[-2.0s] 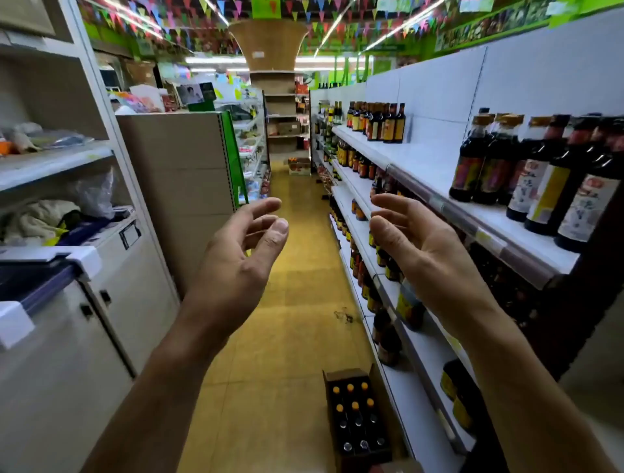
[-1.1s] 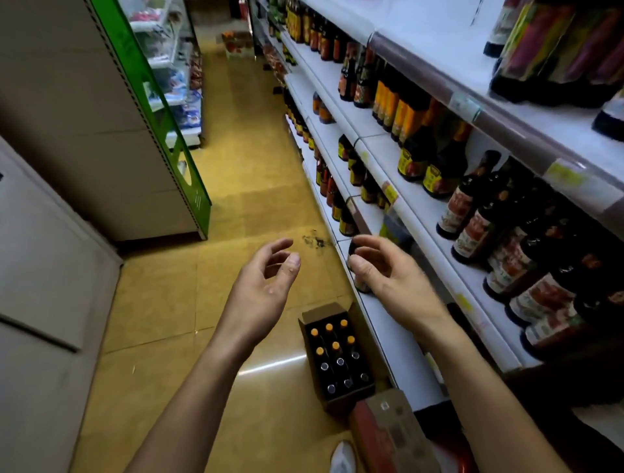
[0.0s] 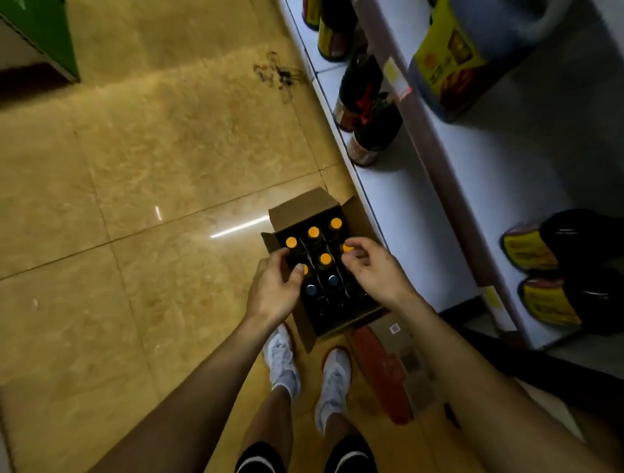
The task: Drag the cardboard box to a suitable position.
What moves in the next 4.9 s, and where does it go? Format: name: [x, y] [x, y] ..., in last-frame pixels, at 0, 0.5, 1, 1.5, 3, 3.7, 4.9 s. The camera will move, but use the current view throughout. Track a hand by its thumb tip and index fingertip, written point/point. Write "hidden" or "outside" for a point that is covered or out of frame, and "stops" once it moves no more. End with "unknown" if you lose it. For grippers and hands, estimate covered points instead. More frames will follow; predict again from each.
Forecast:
open cardboard box of bottles: [324, 273] [328, 270] [324, 271] [324, 273] [258, 189] [228, 132] [198, 33]
left hand: [299, 262]/[286, 245] [299, 273]/[281, 233] [307, 266]/[289, 259] [297, 271]/[285, 266] [212, 168]/[210, 171] [182, 88]/[178, 105] outside/[146, 3]
right hand: [345, 254]/[346, 240] [359, 235]/[359, 223] [366, 243]/[366, 207] [359, 241]/[361, 243] [280, 139]/[283, 143] [250, 84]/[251, 87] outside

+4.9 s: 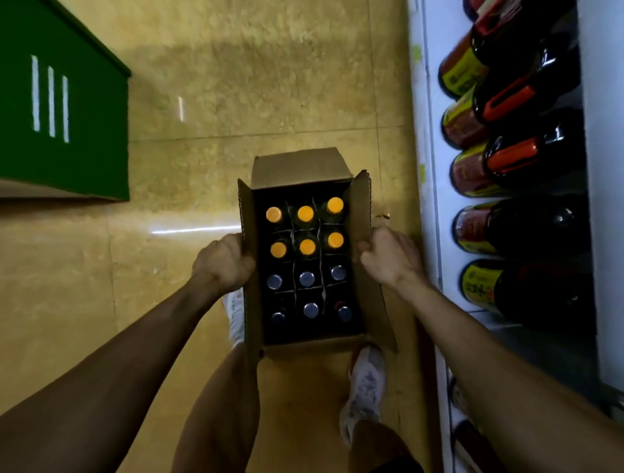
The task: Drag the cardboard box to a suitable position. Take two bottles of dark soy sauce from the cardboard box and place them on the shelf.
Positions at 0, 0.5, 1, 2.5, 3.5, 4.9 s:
open cardboard box of bottles: [306, 261] [292, 170] [313, 90] [304, 78] [309, 97] [309, 97]
dark soy sauce bottle: [311, 310] [311, 310] [311, 310] [311, 310] [313, 172] hidden
dark soy sauce bottle: [343, 313] [343, 313] [343, 313] [343, 313] [341, 168] hidden
left hand: [249, 255]/[248, 255] [241, 156]/[238, 161] [261, 77]/[255, 88] [257, 131]/[269, 93] [320, 167]/[319, 158] unknown
right hand: [365, 248]/[372, 255] [355, 156]/[360, 163] [367, 69]/[368, 74] [351, 105]/[330, 67] [335, 158]/[336, 152] unknown

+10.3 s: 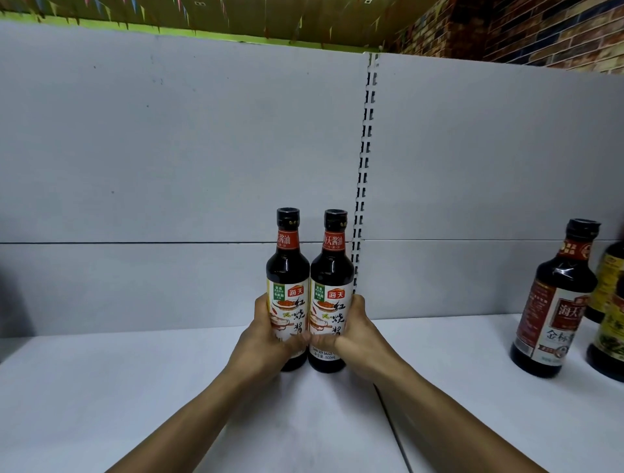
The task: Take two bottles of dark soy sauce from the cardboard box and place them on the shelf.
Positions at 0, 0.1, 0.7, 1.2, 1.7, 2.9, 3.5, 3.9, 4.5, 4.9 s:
dark soy sauce bottle: [289, 295] [289, 294] [291, 286] [291, 287] [291, 286] [218, 400] hidden hidden hidden hidden
left hand: [310, 334]/[284, 296] [309, 331]/[285, 297] [310, 324]/[286, 299] [308, 326]/[286, 304] [309, 342]/[284, 303] outside unknown
right hand: [310, 337]/[333, 301] [309, 335]/[332, 298] [312, 324]/[332, 304] [312, 327]/[331, 306] [325, 349]/[352, 309] outside unknown

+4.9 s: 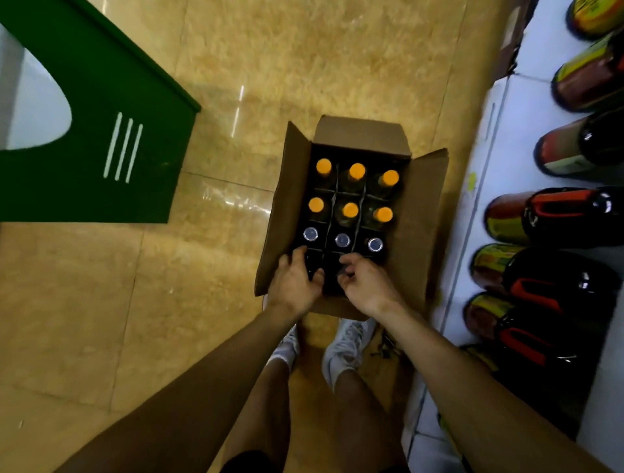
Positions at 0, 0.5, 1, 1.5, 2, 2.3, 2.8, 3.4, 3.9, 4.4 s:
dark soy sauce bottle: [311, 236] [312, 235] [314, 235] [310, 243] [292, 223] [230, 133] hidden hidden hidden hidden
dark soy sauce bottle: hidden hidden hidden [315, 284] [307, 294] hidden hidden hidden hidden hidden
left hand: [320, 269]/[304, 244] [322, 247]/[300, 222] [324, 239]/[320, 225] [321, 244]/[319, 228] [323, 223]/[318, 202] [347, 82]/[323, 77] unknown
right hand: [340, 273]/[341, 257] [307, 280]/[314, 269] [315, 282]/[310, 263] [304, 293]/[311, 274] [284, 311]/[294, 270] unknown

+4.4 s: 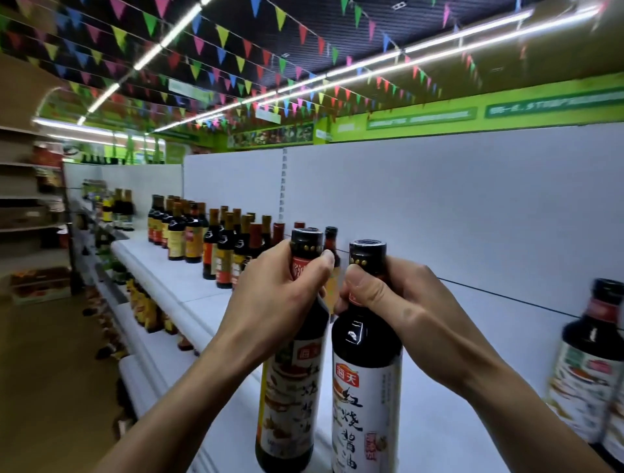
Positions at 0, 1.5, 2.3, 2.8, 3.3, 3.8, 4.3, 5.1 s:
dark soy sauce bottle: [294, 361] [586, 416] [603, 409] [597, 408] [590, 393] [589, 392] stops
dark soy sauce bottle: [366, 375] outside outside outside outside outside stops
left hand: [332, 247]/[322, 275] outside outside/[621, 333] outside/[588, 382] [620, 424]/[579, 374] [614, 422]/[576, 370] [608, 429]/[578, 374] [600, 423]/[577, 380]
right hand: [349, 264]/[347, 299] outside outside outside outside outside outside outside

